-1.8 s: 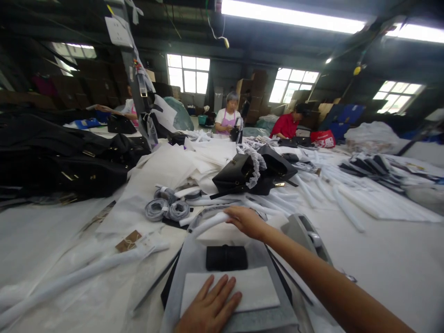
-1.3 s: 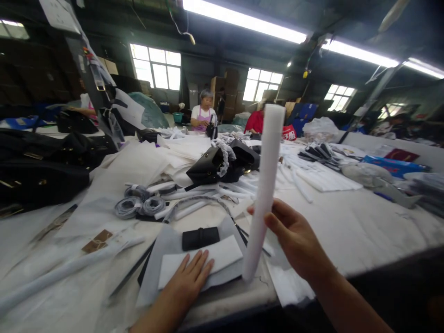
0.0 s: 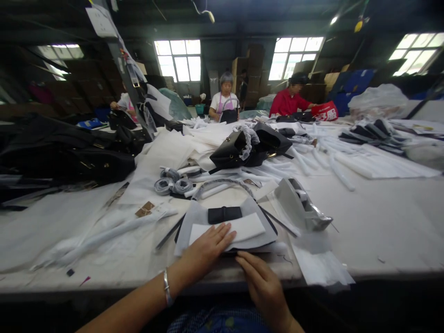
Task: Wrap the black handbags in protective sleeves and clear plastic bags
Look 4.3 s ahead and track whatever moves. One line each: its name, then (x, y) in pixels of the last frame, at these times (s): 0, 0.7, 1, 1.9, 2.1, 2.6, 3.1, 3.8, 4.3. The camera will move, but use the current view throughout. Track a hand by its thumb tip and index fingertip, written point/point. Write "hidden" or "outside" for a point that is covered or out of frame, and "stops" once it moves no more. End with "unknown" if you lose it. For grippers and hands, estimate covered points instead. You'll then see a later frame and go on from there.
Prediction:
white foam roll: hidden hidden hidden hidden hidden (268, 251) (270, 247) (268, 246) (264, 233)
left hand: (215, 247)/(233, 234) (233, 244)/(235, 230) (222, 241)/(242, 231) (216, 242)/(242, 231) (214, 242)/(241, 231) (218, 241)/(241, 231) (219, 240)/(242, 232) (222, 239)/(241, 231) (222, 242)/(233, 223)
right hand: (250, 267)/(235, 256) (256, 244)/(236, 233) (285, 240)/(277, 228) (276, 235)/(272, 239) (276, 232)/(274, 242) (284, 237)/(283, 246) (326, 274)/(313, 268) (263, 249)/(265, 262) (256, 253)/(255, 234)

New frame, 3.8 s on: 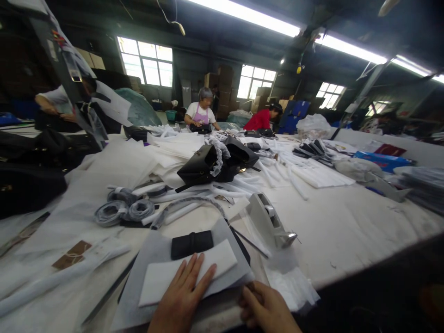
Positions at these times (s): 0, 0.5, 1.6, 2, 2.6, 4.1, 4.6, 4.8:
black handbag with white padding: (191, 264) (186, 262) (176, 226) (191, 233) (189, 231) hidden (176, 243) (182, 242)
white foam roll: (244, 279) (239, 265) (179, 229) (197, 237) (194, 235) hidden (213, 244) (214, 244)
left hand: (190, 283)/(214, 267) (190, 287)/(204, 259) (156, 249)/(153, 225) (164, 258)/(168, 227) (162, 259)/(165, 227) unknown
right hand: (239, 288)/(241, 302) (232, 301)/(229, 272) unknown

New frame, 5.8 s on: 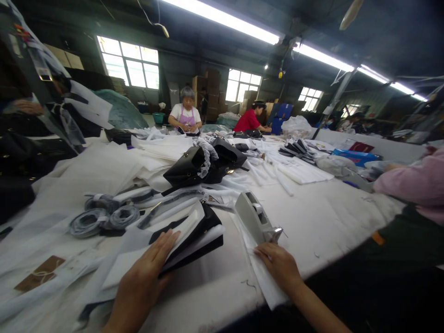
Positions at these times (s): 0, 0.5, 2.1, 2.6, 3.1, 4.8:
black handbag with white padding: (177, 242) (177, 239) (178, 260) (175, 262) (171, 265) (177, 266)
clear plastic strip: (255, 254) (233, 246) (202, 204) (200, 210) (203, 237) (213, 272)
left hand: (157, 267)/(175, 232) (156, 265)/(171, 229) (189, 281)/(204, 264) (184, 283)/(200, 267) (181, 287)/(200, 268) (191, 295)/(212, 270)
right hand: (259, 249)/(256, 253) (229, 267)/(231, 276) (196, 214)/(198, 212) (196, 210)/(199, 209) (214, 253)/(208, 255) (216, 307)/(210, 312)

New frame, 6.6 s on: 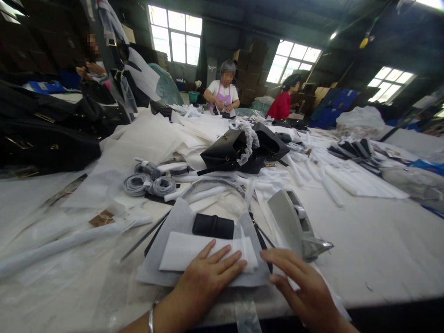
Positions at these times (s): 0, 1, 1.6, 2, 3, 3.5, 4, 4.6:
piece of clear tape: hidden hidden hidden hidden hidden (307, 228) (322, 236) (333, 261)
left hand: (232, 278)/(245, 266) (231, 278)/(245, 265) (232, 276)/(242, 262) (229, 274)/(240, 264) (215, 283)/(245, 267) (216, 280)/(245, 267) stops
right hand: (269, 278)/(259, 260) (266, 320)/(249, 310) (259, 264)/(244, 263) (245, 257)/(249, 263) (293, 232)/(291, 225) (314, 225)/(308, 230) (328, 224)/(326, 226) (338, 261)/(334, 261)

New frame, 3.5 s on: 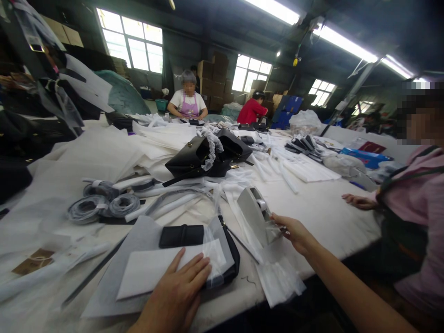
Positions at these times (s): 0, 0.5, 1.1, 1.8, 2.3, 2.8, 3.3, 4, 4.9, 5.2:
clear plastic strip: (215, 259) (215, 259) (214, 260) (213, 257) (215, 265) (217, 257) (211, 254) (217, 260) (209, 255) (213, 245)
piece of clear tape: (268, 216) (277, 221) (286, 241) (240, 287) (208, 256) (212, 258) (210, 245) (213, 255) hidden hidden
left hand: (186, 290)/(214, 268) (188, 290)/(214, 269) (188, 289)/(214, 269) (193, 290)/(214, 269) (204, 285)/(212, 265) (203, 276)/(208, 269) (201, 271)/(208, 268) (202, 284)/(211, 264) (138, 290)/(167, 273) (144, 285)/(168, 267)
right hand: (272, 213)/(269, 219) (280, 210)/(279, 212) (288, 239)/(287, 240) (245, 283)/(237, 294) (214, 259)/(215, 258) (212, 257)/(212, 242) (208, 246)/(216, 229) (213, 262)/(210, 239) (223, 276)/(205, 262) (222, 258)/(207, 250)

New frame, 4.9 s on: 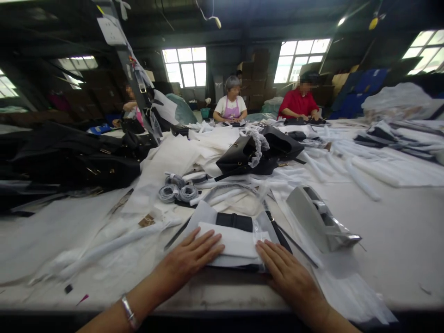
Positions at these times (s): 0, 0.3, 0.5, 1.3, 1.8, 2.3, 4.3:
black handbag with white padding: (232, 239) (233, 234) (233, 234) (235, 228) (238, 228) (237, 228) (236, 221)
clear plastic strip: (262, 243) (264, 235) (263, 231) (263, 219) (268, 225) (265, 223) (263, 208)
clear plastic strip: hidden hidden hidden (330, 273) (332, 270) (321, 263) (238, 285)
left hand: (206, 254)/(226, 248) (209, 252)/(226, 245) (209, 252)/(226, 245) (207, 249)/(222, 234) (207, 251)/(229, 238) (208, 250)/(224, 232) (206, 247)/(220, 224)
right hand: (275, 266)/(257, 249) (274, 250)/(259, 239) (272, 264)/(258, 248) (257, 282)/(247, 261) (340, 269)/(339, 277) (322, 269)/(319, 271) (239, 266)/(241, 243)

